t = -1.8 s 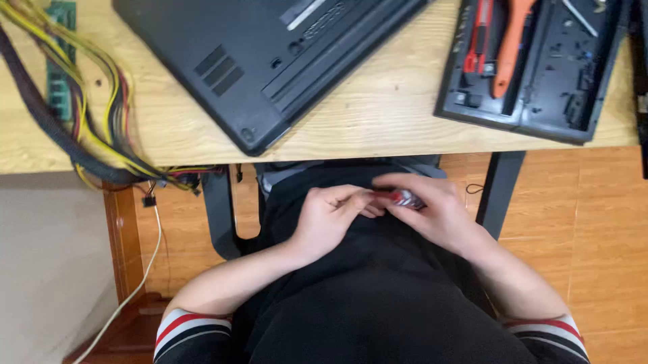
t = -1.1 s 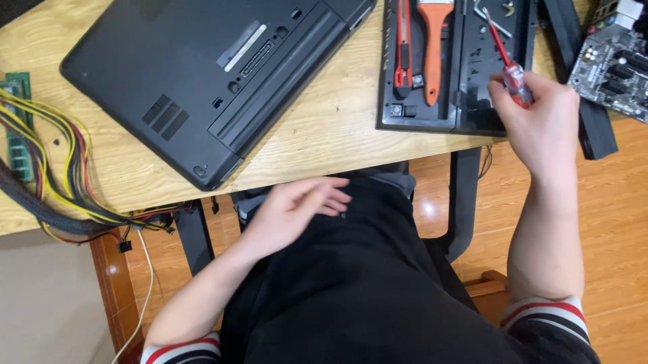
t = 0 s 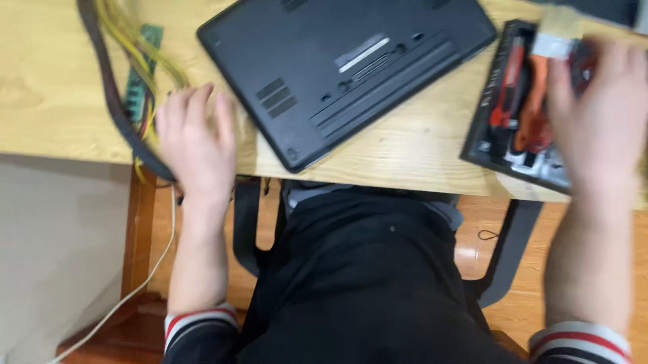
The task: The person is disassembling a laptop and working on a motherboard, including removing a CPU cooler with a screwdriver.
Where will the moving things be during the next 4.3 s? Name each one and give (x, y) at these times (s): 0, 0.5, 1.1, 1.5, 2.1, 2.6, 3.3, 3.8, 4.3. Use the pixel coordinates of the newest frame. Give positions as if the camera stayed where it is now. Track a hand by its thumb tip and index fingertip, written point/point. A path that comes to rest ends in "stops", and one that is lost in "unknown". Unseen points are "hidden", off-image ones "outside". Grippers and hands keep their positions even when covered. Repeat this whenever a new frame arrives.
black Dell laptop: (339, 56) (344, 54) (346, 53) (347, 43) (358, 18) (352, 74) (336, 79) (347, 90) (350, 90)
left hand: (224, 95)/(210, 85) (241, 86)/(225, 81) (240, 79)/(214, 46) (229, 69)/(199, 18) (219, 60)/(149, 6) (227, 108)/(194, 100) (218, 137)/(234, 103) (248, 142)/(263, 117) (339, 180)/(351, 142)
right hand: (556, 76)/(579, 54) outside outside outside outside (532, 53)/(534, 27) (497, 118)/(467, 87) (473, 145)/(459, 125) (388, 206)/(377, 192)

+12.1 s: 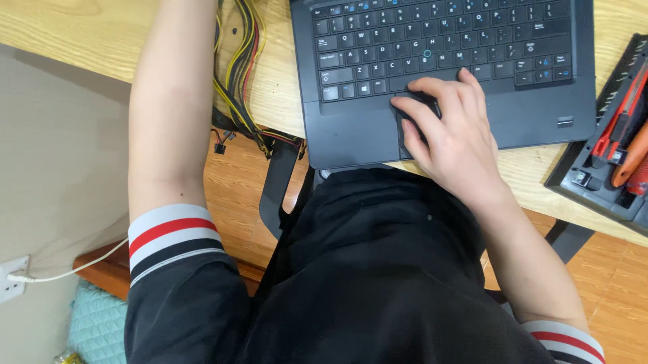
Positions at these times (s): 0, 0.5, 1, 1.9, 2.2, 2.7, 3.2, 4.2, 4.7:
black Dell laptop: (440, 61) (441, 63) (445, 50) (434, 20) (431, 22) (427, 20) (424, 20) (428, 19) (433, 21)
right hand: (405, 123)/(399, 101) (401, 127)/(394, 107) (399, 131)/(392, 108) (407, 126)/(422, 89) (403, 128)/(422, 97) (421, 90)/(443, 60) (454, 58)/(459, 47) (425, 75)/(433, 35) (423, 74)/(438, 42)

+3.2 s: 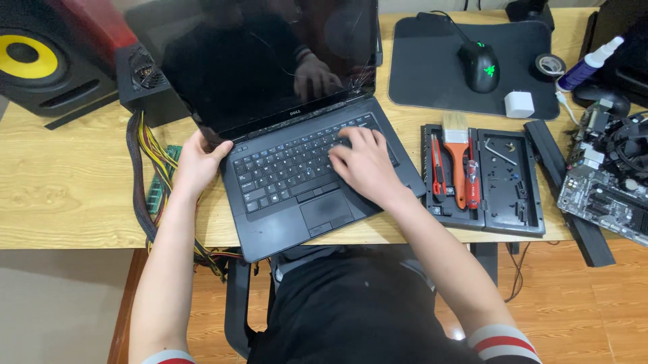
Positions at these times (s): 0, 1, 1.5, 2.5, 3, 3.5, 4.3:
black Dell laptop: (307, 147) (309, 145) (306, 147) (304, 153) (302, 154) (312, 153) (318, 160)
left hand: (230, 144)/(225, 136) (214, 107)/(206, 101) (138, 4)/(145, 7) (123, 7)/(134, 25) unknown
right hand: (333, 160)/(334, 154) (321, 175)/(316, 152) (319, 175)/(321, 155) (314, 182)/(314, 151) (323, 222)/(325, 182) (333, 240)/(330, 192) (377, 255)/(380, 245)

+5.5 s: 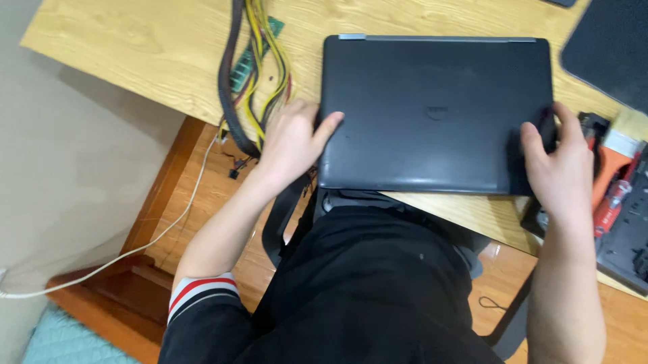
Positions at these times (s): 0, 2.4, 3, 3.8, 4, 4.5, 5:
black Dell laptop: (436, 114) (491, 94) (504, 98) stops
motherboard with CPU cooler: hidden hidden (495, 122) (492, 122) (491, 123) (486, 114) (480, 103)
left hand: (339, 117)/(316, 119) (333, 52)/(325, 31) (345, 70)/(348, 44) (419, 141)/(435, 100) (415, 153)/(435, 113) (412, 157)/(427, 119) (381, 126)/(391, 96)

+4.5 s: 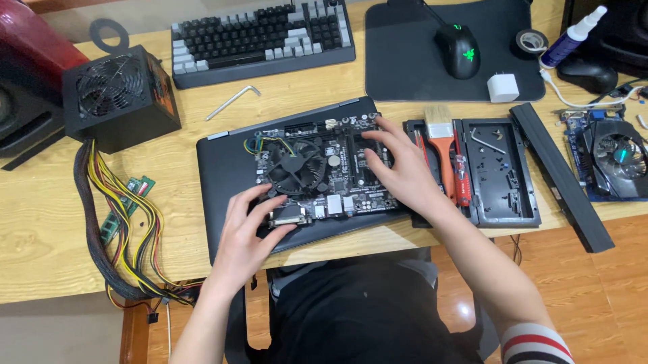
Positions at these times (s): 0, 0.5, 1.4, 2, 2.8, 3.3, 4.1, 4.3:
blue graphics card with black fan: (611, 154) (611, 154) outside (299, 225) (67, 258) (55, 236) (75, 232) (80, 231)
long black laptop battery: (561, 177) (561, 177) (561, 177) (561, 177) (549, 157) (559, 150) (555, 142) (555, 147)
left hand: (292, 229)/(283, 198) (258, 217)/(252, 193) (270, 199)/(269, 177) (316, 266)/(312, 215) (90, 276)/(53, 272) (79, 246)/(23, 245) unknown
right hand: (367, 155)/(366, 137) (481, 158)/(490, 135) (604, 157)/outside (315, 262)/(283, 231) (551, 156)/(559, 144) (555, 173)/(554, 179) (551, 150)/(556, 134) (487, 165)/(476, 145)

